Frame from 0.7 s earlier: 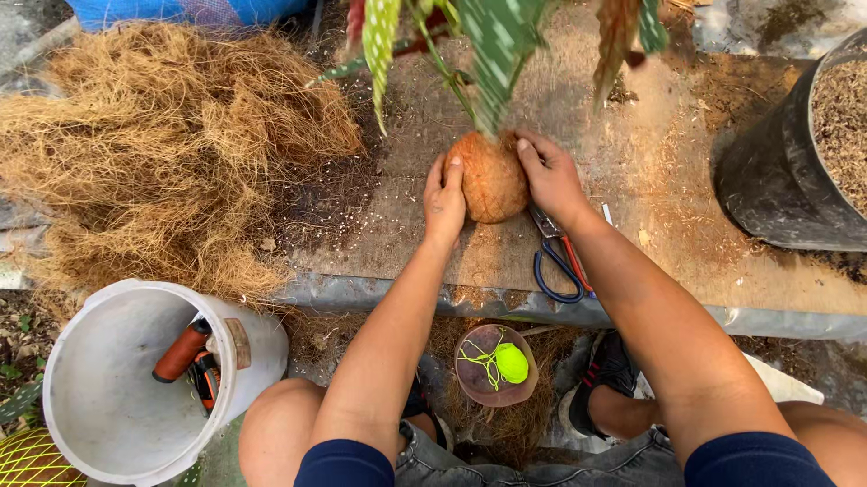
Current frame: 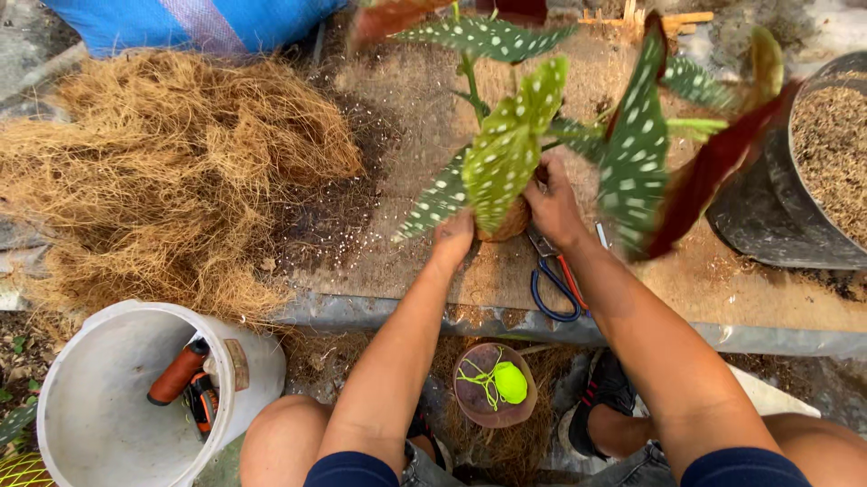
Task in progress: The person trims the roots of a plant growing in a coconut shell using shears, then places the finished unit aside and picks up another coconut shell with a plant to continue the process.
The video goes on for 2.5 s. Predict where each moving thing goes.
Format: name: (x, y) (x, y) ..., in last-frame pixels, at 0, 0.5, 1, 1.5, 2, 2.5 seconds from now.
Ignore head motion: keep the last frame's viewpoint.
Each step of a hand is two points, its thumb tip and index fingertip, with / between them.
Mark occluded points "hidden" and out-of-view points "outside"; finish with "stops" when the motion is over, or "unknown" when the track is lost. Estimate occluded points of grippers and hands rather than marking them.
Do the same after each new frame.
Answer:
spotted begonia plant in a round brown coconut ball: (500, 207) (490, 192) (487, 193) (492, 185) (506, 168) (515, 177)
left hand: (482, 194)/(463, 185) (468, 179)/(440, 164) (464, 177)/(440, 166) (474, 176)/(446, 158) (501, 189)/(474, 161) (518, 181)/(479, 151)
right hand: (517, 177)/(522, 167) (515, 174)/(515, 153) (517, 178)/(519, 160) (525, 196)/(535, 168) (503, 354)/(498, 338) (518, 388)/(516, 376)

